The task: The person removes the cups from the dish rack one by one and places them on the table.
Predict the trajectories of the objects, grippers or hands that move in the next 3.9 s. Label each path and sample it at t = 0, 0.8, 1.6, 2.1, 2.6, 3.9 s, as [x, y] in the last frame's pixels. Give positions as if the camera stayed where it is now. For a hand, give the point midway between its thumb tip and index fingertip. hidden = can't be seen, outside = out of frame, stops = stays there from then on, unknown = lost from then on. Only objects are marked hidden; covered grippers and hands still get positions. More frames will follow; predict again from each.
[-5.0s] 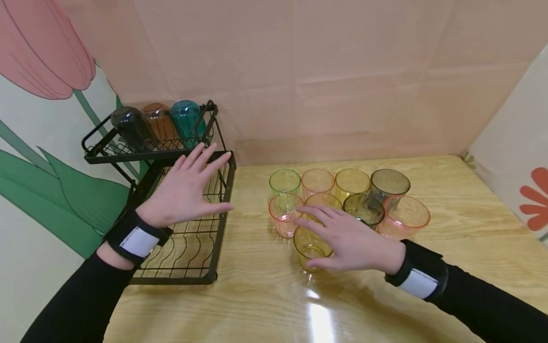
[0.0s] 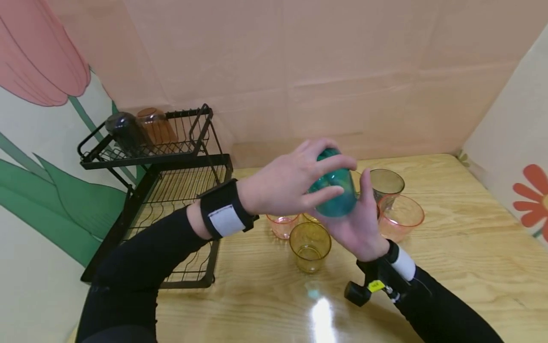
teal translucent cup: [335, 184] [348, 198] [353, 242] [348, 246] stops
left hand: [365, 179] [312, 207] [253, 222] [251, 224] [249, 225] [181, 76]

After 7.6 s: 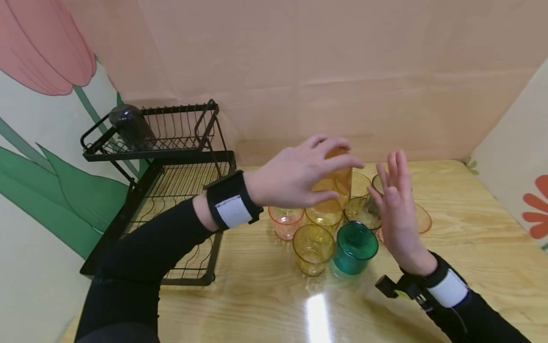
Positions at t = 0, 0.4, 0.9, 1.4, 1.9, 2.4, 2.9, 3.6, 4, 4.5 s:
amber-brown translucent cup: hidden [362, 189] [362, 198] [389, 203] [437, 225] [409, 245] [396, 249] stops

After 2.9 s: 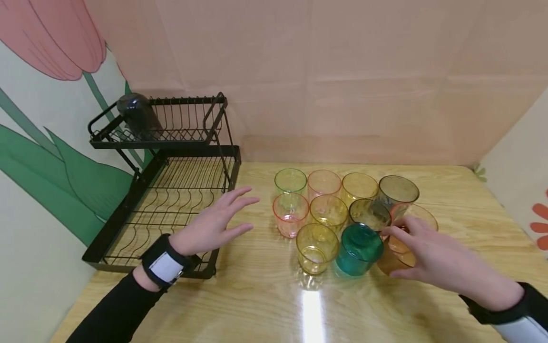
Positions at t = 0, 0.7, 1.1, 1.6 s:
left hand: [270, 212] [269, 213] [265, 205] [247, 159]
right hand: [397, 255] [395, 252] [397, 246] [389, 228]

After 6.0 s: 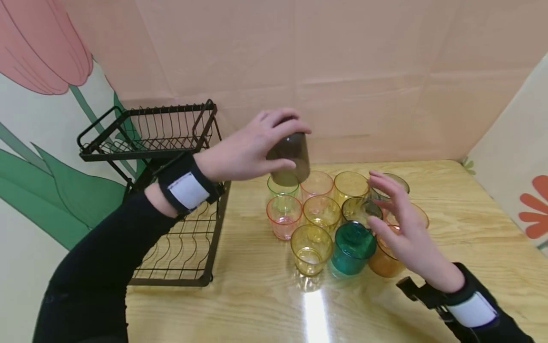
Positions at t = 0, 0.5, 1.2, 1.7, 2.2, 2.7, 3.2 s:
dark smoky tall cup: hidden [341, 200] [344, 211] [423, 201] [475, 224] [447, 254] hidden

